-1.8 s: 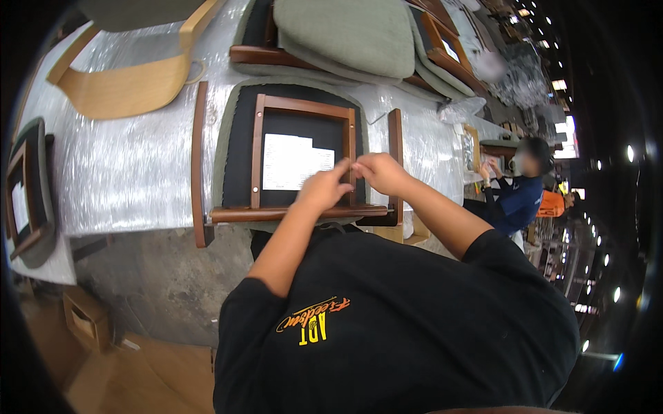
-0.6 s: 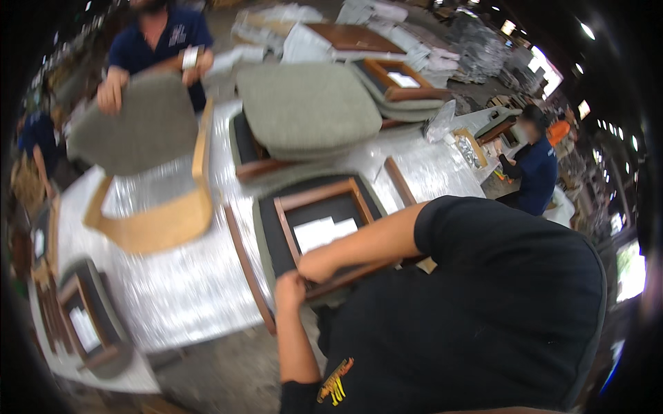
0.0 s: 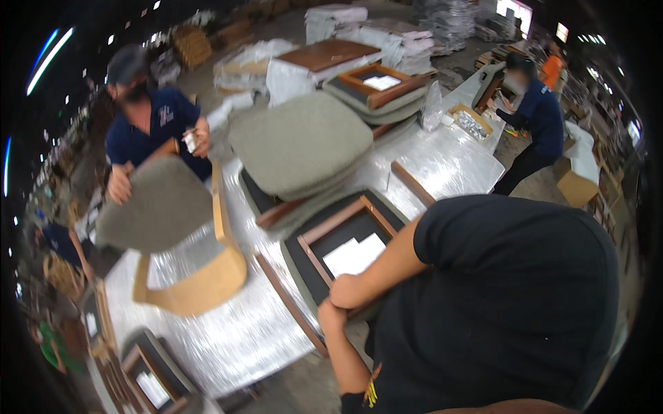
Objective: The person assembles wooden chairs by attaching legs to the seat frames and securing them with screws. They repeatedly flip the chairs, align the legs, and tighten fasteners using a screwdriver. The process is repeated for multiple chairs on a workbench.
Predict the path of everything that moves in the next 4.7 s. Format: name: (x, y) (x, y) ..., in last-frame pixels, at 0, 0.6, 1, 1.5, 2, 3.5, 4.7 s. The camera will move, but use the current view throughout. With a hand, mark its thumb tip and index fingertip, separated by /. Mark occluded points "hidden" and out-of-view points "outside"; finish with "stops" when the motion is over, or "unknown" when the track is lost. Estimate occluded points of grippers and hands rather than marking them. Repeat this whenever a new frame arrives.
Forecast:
small dark hex key: hidden (317, 241) (341, 232) (371, 220) (400, 208) (395, 210) (409, 261)
left hand: (341, 298)/(336, 298) (324, 280)/(316, 275) (311, 251)/(308, 247) (313, 253)/(307, 251) (329, 220)/(318, 217) (325, 280)/(297, 274) (404, 254)/(405, 247)
right hand: (343, 304)/(345, 297) (312, 241)/(320, 241) (314, 251)/(313, 247) (313, 253)/(313, 249) (397, 223)/(402, 224) (406, 211)/(410, 213) (413, 251)/(417, 252)

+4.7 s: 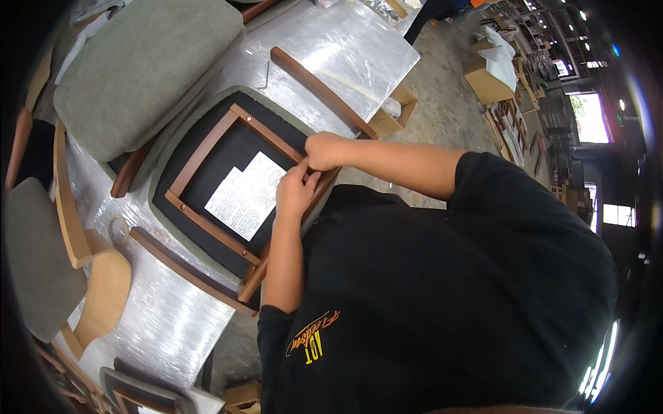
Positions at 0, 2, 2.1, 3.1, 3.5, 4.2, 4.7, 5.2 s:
dark wooden L-shaped chair leg: (192, 274) (192, 274) (192, 274) (192, 284) (198, 284) (221, 399) (219, 320) (231, 311)
dark wooden L-shaped chair leg: (326, 93) (326, 93) (331, 88) (372, 132) (365, 140) (364, 129) stops
small dark hex key: (308, 169) (291, 92) stops
left hand: (304, 174)/(304, 163) (196, 169)/(171, 170) (195, 185)/(172, 180) (213, 300)/(218, 306) (221, 299)/(226, 300) (253, 387)/(234, 386) (233, 296)/(216, 294) (252, 298)/(226, 289)
right hand: (316, 169)/(321, 168) (336, 138)/(346, 124) (344, 119)/(357, 105) (349, 146)/(343, 135) (344, 162)/(337, 135) (349, 138)/(343, 126) (348, 136)/(344, 125) (346, 144)/(343, 127)

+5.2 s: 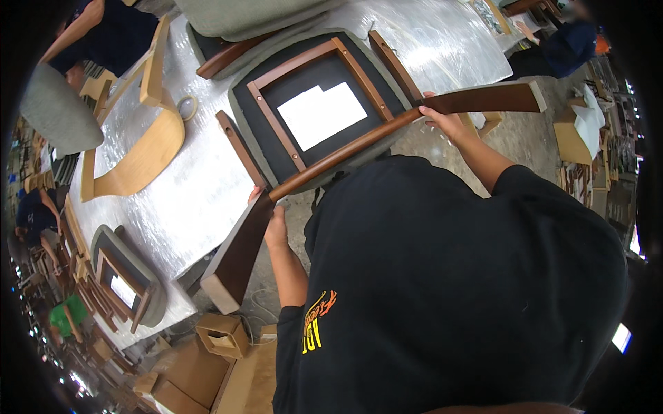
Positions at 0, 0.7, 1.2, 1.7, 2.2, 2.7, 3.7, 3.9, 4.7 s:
green padded chair seat with wooden frame: (319, 109) (319, 109) (319, 109) (338, 94) (482, 44) (457, 43) stops
green padded chair seat with wooden frame: (60, 109) (60, 109) (60, 109) (60, 109) outside (327, 130) (315, 119) stops
dark wooden L-shaped chair leg: (254, 207) (204, 255) (228, 179) (233, 170) stops
dark wooden L-shaped chair leg: (440, 101) (501, 86) (410, 56) (398, 65) stops
small dark hex key: (386, 51) (386, 51) (386, 51) (386, 51) (386, 51) hidden hidden (333, 57) (262, 119)
left hand: (278, 208)/(259, 187) (222, 241)/(210, 238) (252, 215)/(232, 204) (258, 142)/(256, 157) outside (369, 188)/(368, 170) (335, 67)/(327, 59) (341, 59)/(339, 55) (259, 146)/(252, 141)
right hand: (421, 108)/(424, 96) (493, 84)/(493, 80) (422, 92)/(432, 83) (379, 102)/(384, 99) (511, 57)/(508, 51) (382, 62)/(377, 60) (334, 68)/(335, 64) (342, 58)/(343, 56) (266, 115)/(271, 112)

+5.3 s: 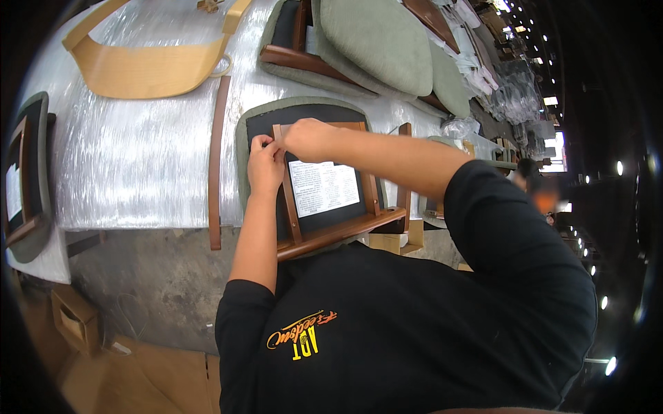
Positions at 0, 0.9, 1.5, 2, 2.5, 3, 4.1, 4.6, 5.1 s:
small dark hex key: (282, 147) (307, 207) (299, 209) (291, 208) (343, 206) (383, 205) (377, 197) (381, 193) (355, 199)
left hand: (282, 147)/(281, 141) (271, 214)/(272, 202) (291, 215)/(296, 208) (288, 216)/(292, 211) (285, 216)/(291, 214) (293, 211)/(293, 192) (372, 199)/(372, 197) (377, 198)/(375, 199) (377, 206)/(378, 206)
right hand: (294, 146)/(290, 146) (308, 214)/(318, 215) (304, 212)/(311, 217) (301, 220)/(307, 215) (300, 226)/(305, 226) (388, 204)/(387, 210) (381, 203)/(383, 204) (377, 198)/(379, 207) (389, 206)/(391, 211)

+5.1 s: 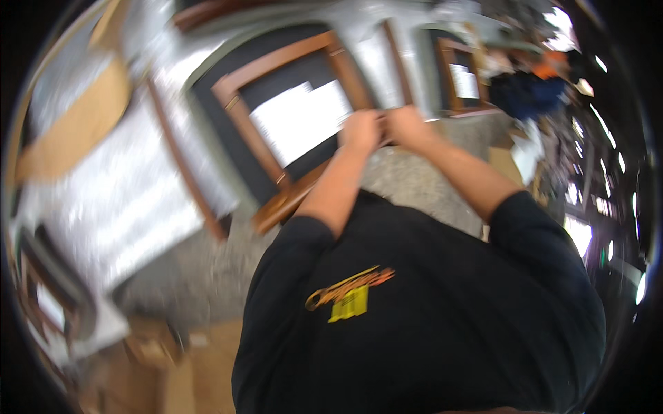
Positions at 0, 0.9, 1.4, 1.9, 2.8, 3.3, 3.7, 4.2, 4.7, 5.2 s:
green padded chair seat with wooden frame: (290, 116) (290, 116) (290, 116) (290, 116) (260, 128) (304, 120) (272, 121) (295, 103) (304, 103) (304, 103)
dark wooden L-shaped chair leg: (186, 166) (186, 166) (186, 166) (186, 166) (186, 166) (186, 166) (186, 166) (186, 166) (172, 167) (176, 168)
dark wooden L-shaped chair leg: (400, 72) (400, 72) (400, 72) (400, 72) (400, 72) (400, 72) (400, 72) (460, 102) (426, 127) (419, 121)
small dark hex key: (341, 128) (283, 169) (277, 170) (272, 171) (379, 77) stops
left hand: (376, 125)/(378, 123) (250, 183)/(249, 171) (269, 184)/(273, 178) (269, 184)/(271, 178) (221, 45)/(194, 47) (215, 46)/(196, 55) (221, 42)/(202, 40) (246, 155)/(212, 125) (202, 183)/(189, 196) (206, 199)/(206, 212)
right hand: (390, 123)/(394, 126) (290, 178)/(298, 176) (282, 195)/(288, 195) (273, 184)/(289, 203) (369, 157)/(374, 173) (326, 187)/(331, 176) (354, 159)/(357, 150) (456, 143)/(462, 137) (414, 123)/(414, 114) (408, 123)/(407, 112)

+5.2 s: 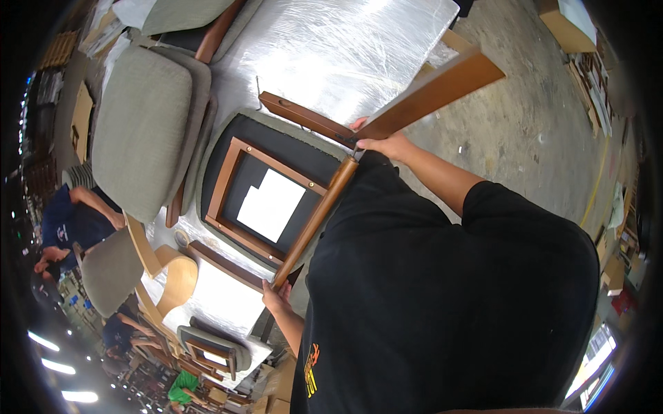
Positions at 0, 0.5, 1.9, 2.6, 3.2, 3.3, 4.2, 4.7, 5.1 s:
green padded chair seat with wooden frame: (269, 197) (269, 197) (269, 197) (269, 197) (269, 197) (268, 196) (379, 17) (366, 10) (366, 10)
green padded chair seat with wooden frame: (142, 131) (142, 131) (142, 131) (142, 131) (142, 131) (142, 131) (143, 127) (143, 131) (176, 172)
dark wooden L-shaped chair leg: (238, 272) (237, 276) (263, 296) (252, 342) (245, 269) (238, 263) (197, 255) stops
dark wooden L-shaped chair leg: (375, 124) (371, 156) (372, 146) (443, 93) (305, 110) (303, 111) (303, 111) (303, 111) hidden
left hand: (263, 281)/(273, 281) (261, 280)/(262, 288) (284, 289)/(261, 277) (254, 340)/(244, 337) (268, 282)/(249, 281) (262, 277)/(243, 278) (151, 212)/(163, 199) (137, 234)/(147, 222) (172, 280)/(185, 254)
right hand: (359, 143)/(354, 128) (356, 171)/(348, 145) (356, 168)/(354, 140) (428, 101)/(425, 75) (325, 136)/(336, 113) (301, 163)/(315, 138) outside (143, 63)/(163, 66) (243, 81)/(234, 78)

